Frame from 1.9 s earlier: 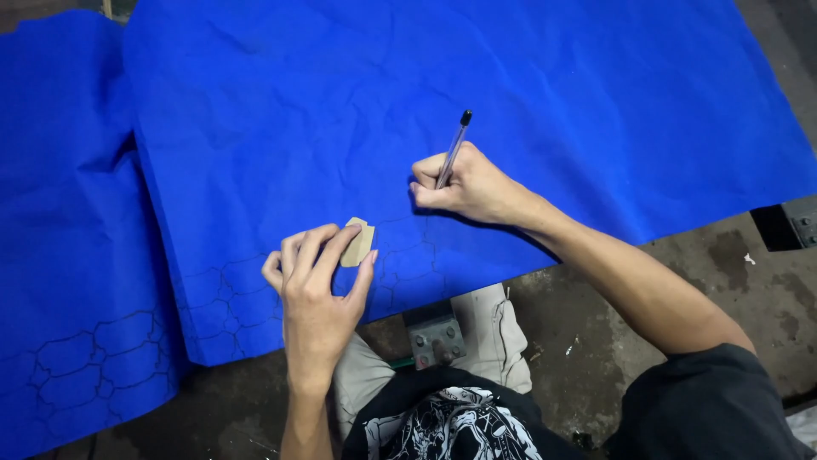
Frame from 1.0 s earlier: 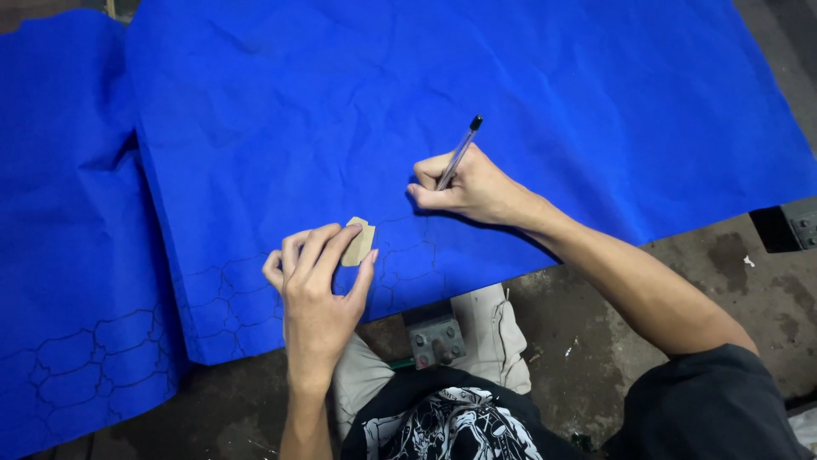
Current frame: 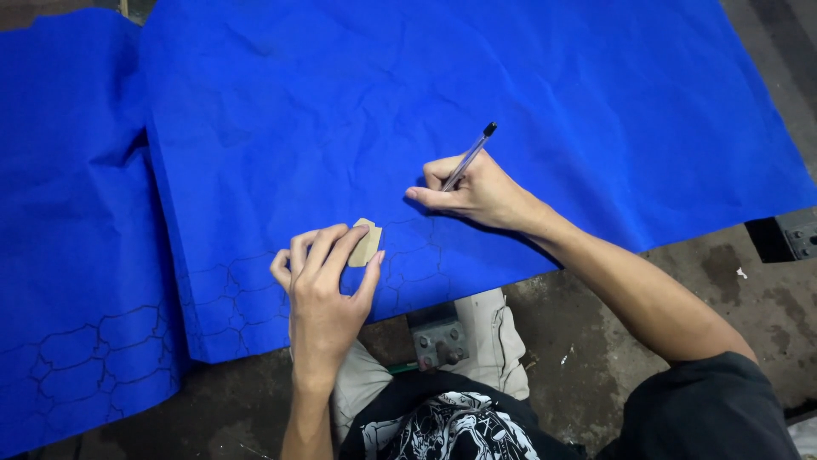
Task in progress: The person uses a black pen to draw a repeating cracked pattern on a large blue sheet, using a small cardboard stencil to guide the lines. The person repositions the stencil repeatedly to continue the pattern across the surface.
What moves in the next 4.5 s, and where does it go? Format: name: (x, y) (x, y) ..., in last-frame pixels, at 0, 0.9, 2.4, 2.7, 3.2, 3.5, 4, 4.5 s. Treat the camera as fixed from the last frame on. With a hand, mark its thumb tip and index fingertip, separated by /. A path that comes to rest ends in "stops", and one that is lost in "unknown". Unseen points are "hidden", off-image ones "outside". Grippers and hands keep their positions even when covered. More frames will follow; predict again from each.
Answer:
right hand: (408, 194)/(453, 198) (413, 189)/(458, 194) (418, 187)/(442, 202) (413, 190)/(438, 206) (420, 183)/(443, 202) stops

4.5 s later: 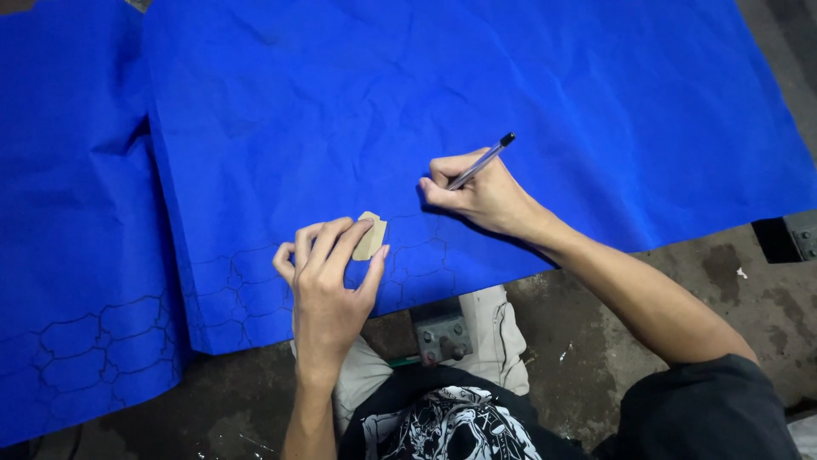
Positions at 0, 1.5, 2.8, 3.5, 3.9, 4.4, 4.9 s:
clear ballpoint pen with black end: (479, 165) (541, 160) (492, 172) (500, 201) stops
small tan cardboard stencil: (369, 236) (344, 225) (358, 236) stops
left hand: (386, 246)/(372, 225) (353, 237)/(336, 212) (372, 246)/(355, 215) stops
right hand: (419, 184)/(451, 201) (465, 167)/(473, 156) (443, 199)/(438, 186) (449, 228)/(448, 220) stops

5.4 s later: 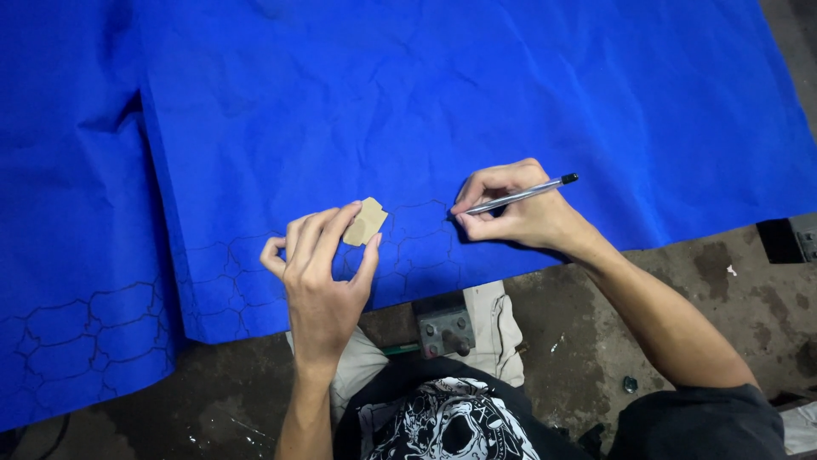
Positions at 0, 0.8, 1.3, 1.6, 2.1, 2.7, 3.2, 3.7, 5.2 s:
clear ballpoint pen with black end: (513, 198) (513, 197) (536, 169) (466, 174) (457, 185) (457, 189) (483, 161) (454, 180) (461, 185)
small tan cardboard stencil: (365, 222) (365, 223) (343, 218) (351, 219) (354, 220) (355, 221) (360, 227) (375, 235) (386, 234)
left hand: (378, 233)/(362, 204) (377, 235)/(362, 205) (355, 228)/(338, 197) (363, 229)/(344, 197) (365, 230)/(347, 198) (367, 231)/(349, 199) (377, 236)/(361, 212) (378, 238)/(377, 218) (401, 249)/(389, 226)
right hand: (453, 220)/(457, 216) (454, 212)/(458, 210) (475, 176)/(479, 160) (409, 202)/(409, 188) (402, 213)/(408, 203) (400, 211)/(408, 207) (421, 175)/(428, 169) (401, 213)/(410, 204) (403, 208)/(412, 201)

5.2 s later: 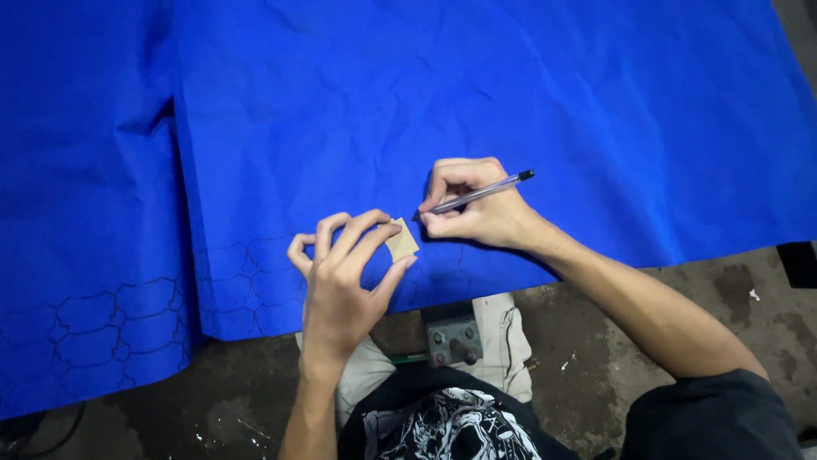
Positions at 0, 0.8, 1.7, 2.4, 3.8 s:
right hand: (417, 216)/(426, 210) (416, 222)/(425, 216) (418, 223)/(426, 220) (420, 229)/(430, 225) (423, 237)/(433, 232)

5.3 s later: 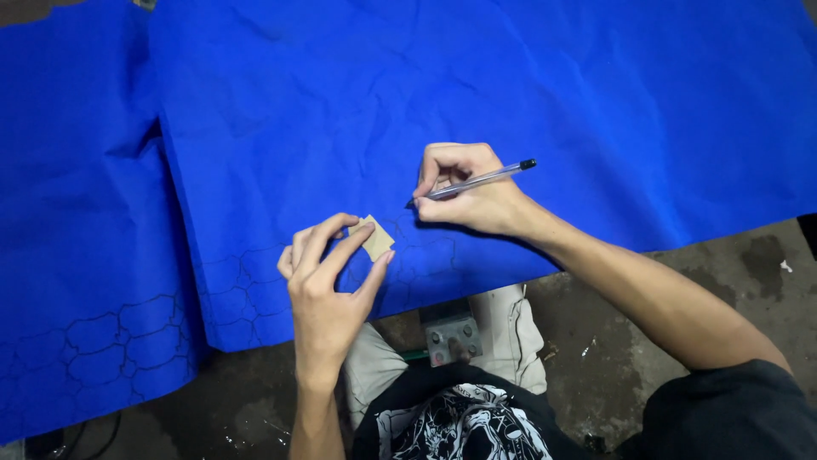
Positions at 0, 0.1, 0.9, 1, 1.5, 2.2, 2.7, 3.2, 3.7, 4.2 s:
clear ballpoint pen with black end: (472, 183) (472, 186) (466, 209) (469, 209) (469, 212) (469, 214) (469, 216) (471, 213) (482, 208) (473, 225)
small tan cardboard stencil: (374, 238) (372, 237) (387, 248) (386, 248) (387, 249) (386, 249) (384, 248) (384, 249) (385, 251) (391, 265)
left hand: (389, 251)/(378, 231) (391, 250)/(376, 233) (403, 265)/(392, 246) (403, 265)/(392, 246) (403, 264)/(393, 247) (403, 262)/(392, 248) (401, 263)/(390, 249) (402, 263)/(390, 247) (402, 267)/(392, 251) (407, 283)/(401, 265)
right hand: (417, 206)/(427, 201) (409, 210)/(417, 200) (412, 232)/(418, 224) (412, 231)/(421, 226) (414, 233)/(422, 230) (410, 234)/(422, 235) (408, 235)/(427, 237) (408, 236)/(423, 234) (420, 220)/(435, 219) (414, 251)/(422, 245)

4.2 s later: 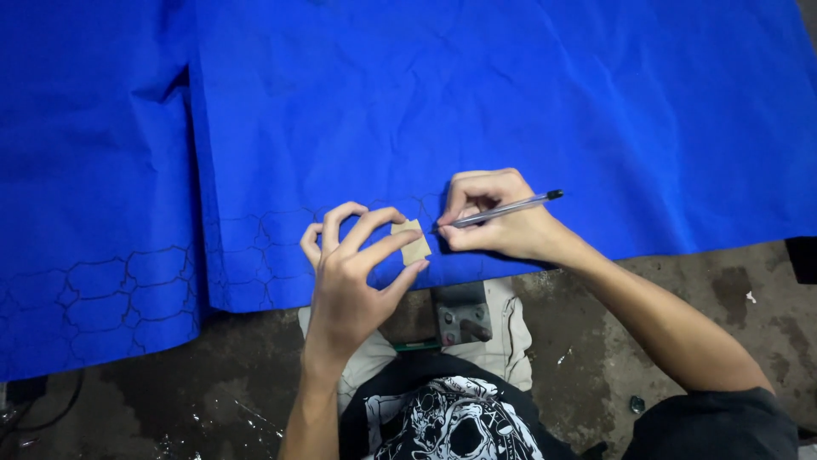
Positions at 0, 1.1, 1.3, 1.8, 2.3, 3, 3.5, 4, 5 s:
clear ballpoint pen with black end: (498, 211) (490, 219) (492, 222) (495, 224) (494, 224) (495, 227) (494, 227) (492, 225) (594, 172)
left hand: (424, 261)/(421, 243) (425, 263)/(424, 244) (425, 263)/(424, 244) (426, 263)/(425, 244) (426, 264)/(425, 244) (425, 262)/(424, 243) (424, 263)/(423, 244) (426, 263)/(425, 243) (416, 266)/(408, 232)
right hand: (435, 230)/(445, 225) (431, 233)/(447, 236) (436, 242)/(450, 243) (436, 245)/(457, 247) (438, 247)/(457, 247) (436, 251)/(457, 250) (434, 248)/(457, 249) (431, 240)/(454, 243) (530, 139)/(540, 137)

